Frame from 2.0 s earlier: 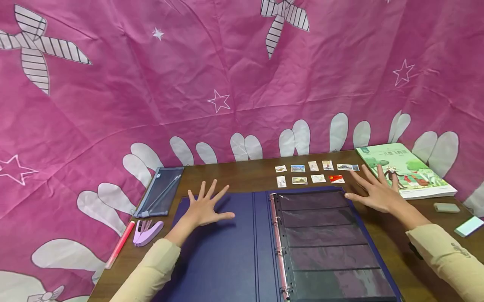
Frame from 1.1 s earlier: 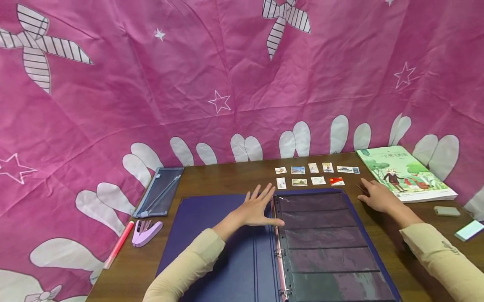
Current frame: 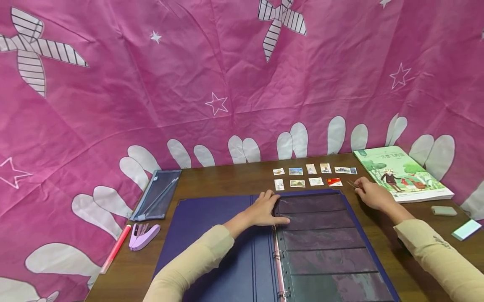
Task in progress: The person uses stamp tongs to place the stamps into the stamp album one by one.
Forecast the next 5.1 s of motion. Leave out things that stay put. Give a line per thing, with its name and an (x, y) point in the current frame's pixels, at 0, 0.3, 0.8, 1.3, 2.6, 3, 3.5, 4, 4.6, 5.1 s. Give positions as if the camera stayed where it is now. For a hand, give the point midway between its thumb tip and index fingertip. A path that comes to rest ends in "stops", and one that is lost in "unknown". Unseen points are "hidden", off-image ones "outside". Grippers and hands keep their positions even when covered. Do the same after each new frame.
metal stamp tongs: (352, 185) (350, 184) (346, 182) (343, 181) (320, 176) (305, 181) (304, 185) (303, 189) (301, 196) (299, 196)
red and white stamp: (335, 182) (335, 182) (335, 182) (334, 183) (309, 178) (297, 183) (295, 189) (294, 193) (294, 200) (291, 199)
right hand: (355, 188) (351, 185) (347, 183) (343, 182) (322, 176) (308, 182) (305, 185) (304, 189) (302, 196) (300, 196)

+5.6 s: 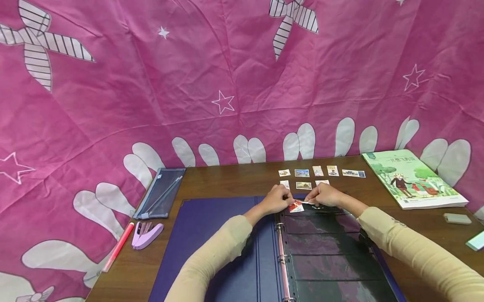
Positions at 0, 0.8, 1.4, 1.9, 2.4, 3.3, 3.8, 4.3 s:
metal stamp tongs: (306, 202) (305, 203) (302, 182) (293, 181) (293, 181) (316, 183) (317, 193) (319, 200)
tall white stamp with grey picture: (284, 184) (284, 184) (284, 184) (284, 184) (285, 184) (307, 189) (310, 201) (312, 206)
right hand: (306, 202) (305, 202) (299, 183) (292, 182) (293, 180) (318, 185) (319, 194) (319, 200)

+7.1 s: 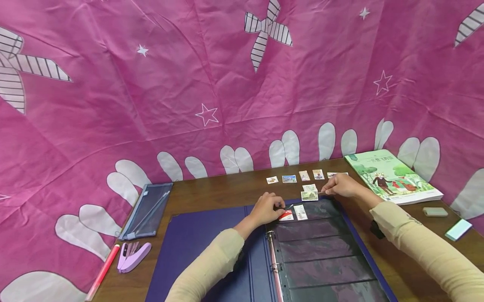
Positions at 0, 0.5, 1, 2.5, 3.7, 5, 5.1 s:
metal stamp tongs: (321, 193) (324, 200) (325, 202) (326, 204) (319, 185) (308, 186) (306, 186)
olive green landscape stamp: (309, 195) (313, 204) (316, 208) (320, 212) stops
pale cream stamp: (309, 188) (309, 188) (309, 188) (309, 188) (309, 188) (298, 190) (297, 192)
left hand: (283, 211) (282, 211) (282, 211) (282, 211) (282, 211) (289, 232) (289, 232)
right hand: (322, 192) (326, 200) (326, 200) (327, 202) (320, 185) (310, 184) (309, 186)

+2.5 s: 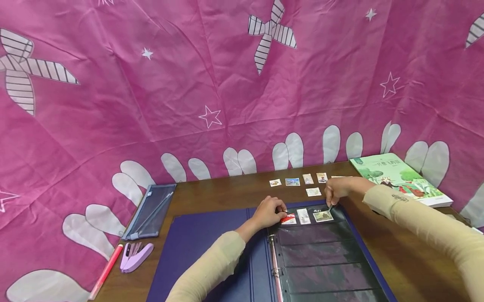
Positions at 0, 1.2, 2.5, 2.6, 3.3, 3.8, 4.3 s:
metal stamp tongs: (330, 208) (323, 188) (312, 189) (310, 190) (309, 211) (307, 217) (305, 221)
pale cream stamp: (313, 192) (313, 192) (301, 193) (300, 195) (298, 218) (297, 223) (296, 228)
left hand: (284, 215) (285, 214) (292, 236) (291, 236) (288, 228) stops
right hand: (331, 206) (324, 189) (314, 187) (312, 190) (308, 211) (307, 217) (305, 220)

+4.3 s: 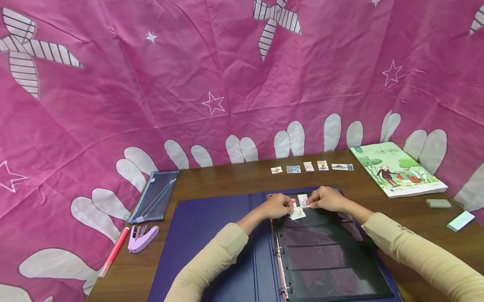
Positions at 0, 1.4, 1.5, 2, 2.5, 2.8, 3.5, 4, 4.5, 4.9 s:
metal stamp tongs: (306, 207) (305, 212) (305, 212) (299, 187) (285, 167) (285, 169) (283, 171) stops
right hand: (306, 206) (304, 212) (304, 212) (299, 188) (285, 168) (284, 169) (283, 169) (282, 175) (282, 176) (284, 172)

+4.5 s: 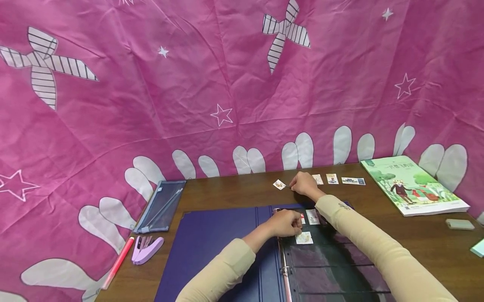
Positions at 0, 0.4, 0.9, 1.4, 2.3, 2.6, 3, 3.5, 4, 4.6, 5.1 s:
metal stamp tongs: (289, 186) (291, 184) (308, 192) (327, 214) (332, 225) (332, 226) (331, 218) (317, 182) (324, 174) (325, 176) (333, 169)
white stamp with orange picture: (279, 185) (281, 184) (297, 196) (317, 219) (323, 235) stops
right hand: (290, 188) (292, 184) (309, 194) (329, 214) (332, 225) (333, 226) (331, 218) (316, 183) (325, 175) (327, 177) (336, 171)

